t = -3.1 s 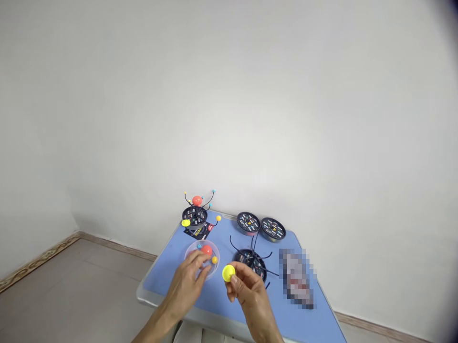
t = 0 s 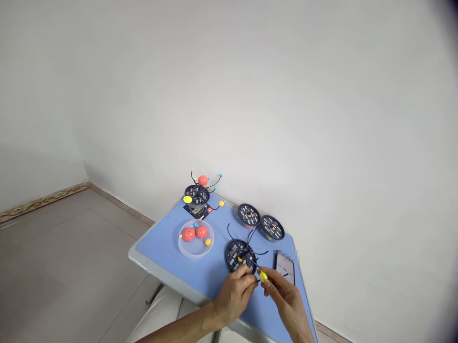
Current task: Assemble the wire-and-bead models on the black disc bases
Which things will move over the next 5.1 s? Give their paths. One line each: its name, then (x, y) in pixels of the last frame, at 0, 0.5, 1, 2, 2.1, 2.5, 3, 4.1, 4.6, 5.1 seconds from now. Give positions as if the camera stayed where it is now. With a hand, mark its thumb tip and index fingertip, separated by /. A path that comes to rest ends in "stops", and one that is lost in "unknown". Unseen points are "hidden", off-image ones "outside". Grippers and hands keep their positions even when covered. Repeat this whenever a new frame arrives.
yellow ringed planet bead: (263, 276) (263, 278) (263, 280) (260, 277) (258, 276) (258, 273) (258, 273) (258, 273) (258, 273) (245, 271)
orange-yellow ball bead: (208, 242) (208, 242) (208, 242) (208, 242) (208, 242) (208, 242) (208, 242) (200, 244) (285, 311) (284, 306)
left hand: (256, 280)/(261, 289) (256, 282)/(260, 295) (258, 281)/(260, 294) (256, 279)/(257, 291) (255, 278)/(255, 291) (254, 279)/(256, 287) (237, 277)/(248, 270) (190, 260)/(195, 249) (230, 275)/(239, 266) (226, 267)/(230, 264)
right hand: (264, 278)/(258, 270) (264, 279)/(258, 270) (263, 282)/(254, 272) (258, 280)/(251, 269) (259, 280)/(251, 273) (257, 279)/(255, 261) (239, 294)/(233, 277) (204, 248)/(199, 247) (293, 312)/(281, 299) (293, 308)/(282, 293)

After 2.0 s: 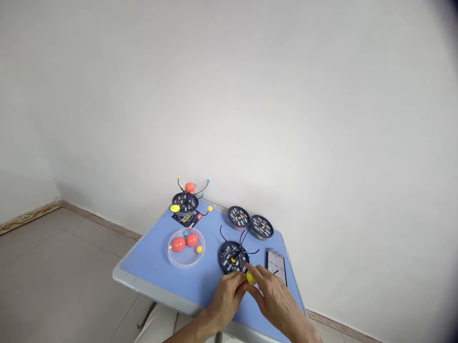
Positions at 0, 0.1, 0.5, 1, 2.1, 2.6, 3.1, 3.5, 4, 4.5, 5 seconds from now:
black disc base with wire arms: (233, 258) (234, 258) (232, 256) (233, 257) (233, 257) (233, 257) (228, 260) (224, 256) stops
yellow ringed planet bead: (251, 277) (249, 277) (249, 274) (250, 273) (250, 273) (250, 273) (237, 273) (224, 267) stops
orange-yellow ball bead: (199, 250) (199, 250) (199, 250) (199, 250) (190, 252) (274, 305) (274, 302) (272, 307) (275, 309) (274, 310) (272, 297)
left hand: (248, 280)/(249, 291) (247, 279)/(248, 291) (246, 280)/(249, 287) (230, 281)/(240, 272) (181, 271)/(185, 258) (222, 280)/(231, 269) (218, 273)/(222, 268) (210, 279)/(215, 270) (242, 295)/(249, 280) (248, 288)/(252, 274) (256, 288)/(261, 278)
right hand: (250, 280)/(243, 270) (250, 280)/(243, 274) (249, 279)/(246, 262) (231, 297)/(224, 281) (194, 256)/(189, 256) (280, 304)/(270, 294) (282, 301)/(272, 288) (279, 307)/(267, 302) (283, 309)/(271, 306) (272, 310)/(271, 304) (272, 298)/(268, 289)

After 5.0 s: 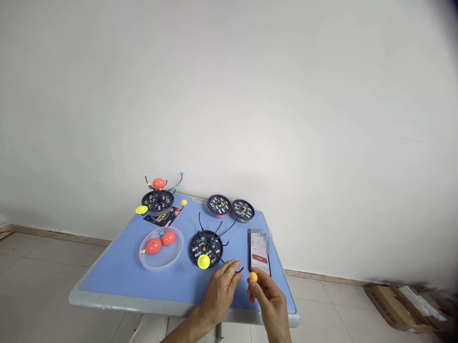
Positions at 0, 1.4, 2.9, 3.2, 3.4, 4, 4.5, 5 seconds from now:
orange-yellow ball bead: (253, 276) (246, 267) hidden hidden hidden hidden (242, 267) (242, 267)
red plastic hemisphere: (153, 246) (153, 246) (153, 246) (153, 246) (153, 246) (153, 246) (149, 257) (155, 265)
red plastic hemisphere: (168, 238) (168, 238) (168, 238) (168, 238) (168, 238) (165, 241) (162, 244) (166, 254)
left hand: (238, 271)/(243, 261) (240, 271)/(245, 281) (224, 294)/(228, 287) (167, 295)/(175, 275) (154, 282)/(165, 266) (133, 289)/(143, 274) stops
right hand: (251, 278)/(249, 270) (246, 269)/(236, 263) unknown

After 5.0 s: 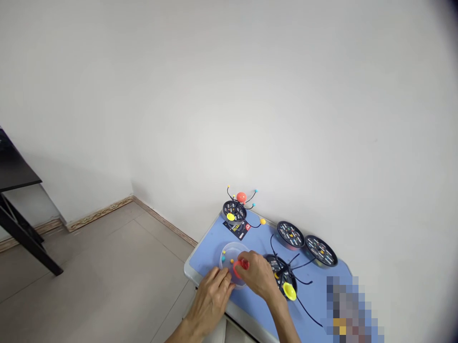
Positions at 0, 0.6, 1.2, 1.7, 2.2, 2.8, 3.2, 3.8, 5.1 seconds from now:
yellow ringed planet bead: (289, 291) (289, 291) (289, 291) (289, 291) (276, 277) (267, 261) (271, 254) (276, 254) (276, 254)
orange-yellow ball bead: (341, 327) (341, 327) (341, 327) (341, 327) (322, 327) (286, 314) (279, 300) stops
teal bead: (223, 258) (276, 273) (363, 297) (365, 325) (357, 322) (356, 332) (364, 339) (372, 332) (354, 314)
red plastic hemisphere: (238, 270) (234, 267) (230, 265) stops
left hand: (232, 282)/(236, 274) (231, 278)/(237, 274) (261, 316)/(271, 311) (270, 306)/(284, 298) (255, 297)/(276, 290) (255, 294)/(273, 284) (256, 285)/(275, 279) outside (335, 311)/(344, 330)
right hand: (240, 263)/(238, 267) (230, 254)/(226, 254) (358, 297)/(356, 300) (362, 322)/(362, 330) (353, 319)/(351, 324) (351, 330)/(346, 334) (363, 334)/(356, 337) (374, 332)/(359, 321) (353, 313)/(345, 309)

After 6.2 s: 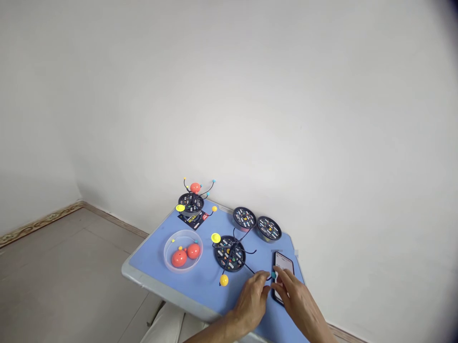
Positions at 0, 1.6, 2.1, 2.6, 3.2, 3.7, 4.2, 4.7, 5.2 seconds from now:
yellow ringed planet bead: (216, 237) (216, 237) (221, 230) (223, 226) (229, 222) (231, 219) stops
orange-yellow ball bead: (224, 280) (224, 280) (216, 262) (209, 250) (207, 234) (206, 226) (207, 223) stops
teal bead: (274, 274) hidden (275, 294) (257, 293) (236, 292) (225, 284) (222, 280) stops
small orange bead: (180, 248) hidden hidden (225, 246) (266, 282) (276, 291) (281, 285) (273, 267) (268, 265)
left hand: (265, 287)/(274, 274) (243, 279)/(243, 274) (235, 283)/(243, 272) (228, 279)/(237, 271) (216, 271)/(229, 262) (209, 272)/(227, 257) (234, 321)/(248, 310) (263, 271)/(265, 264) (260, 270)/(268, 278)
right hand: (275, 280)/(269, 272) (182, 248)/(178, 254) (174, 242)/(176, 241) (222, 247)/(222, 256) (269, 283)/(264, 274) (279, 293)/(275, 284) (282, 288)/(278, 281) (273, 267)/(270, 265) (268, 264)/(265, 265)

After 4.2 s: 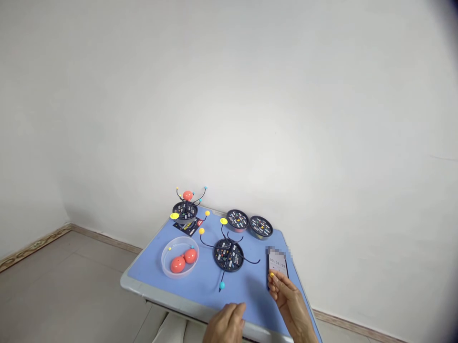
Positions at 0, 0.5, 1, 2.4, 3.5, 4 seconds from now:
black disc base with wire arms: (228, 255) (229, 255) (228, 255) (224, 251) (216, 258) (216, 258)
small orange bead: (272, 275) (264, 260) (261, 259) hidden hidden hidden
left hand: (232, 316)/(245, 303) (257, 267)/(259, 260) (254, 266)/(262, 273) (252, 266)/(260, 273) (251, 293)/(252, 286) unknown
right hand: (272, 276)/(270, 272) (264, 260)/(262, 260) (259, 259)/(258, 260) (264, 258)/(257, 267) unknown

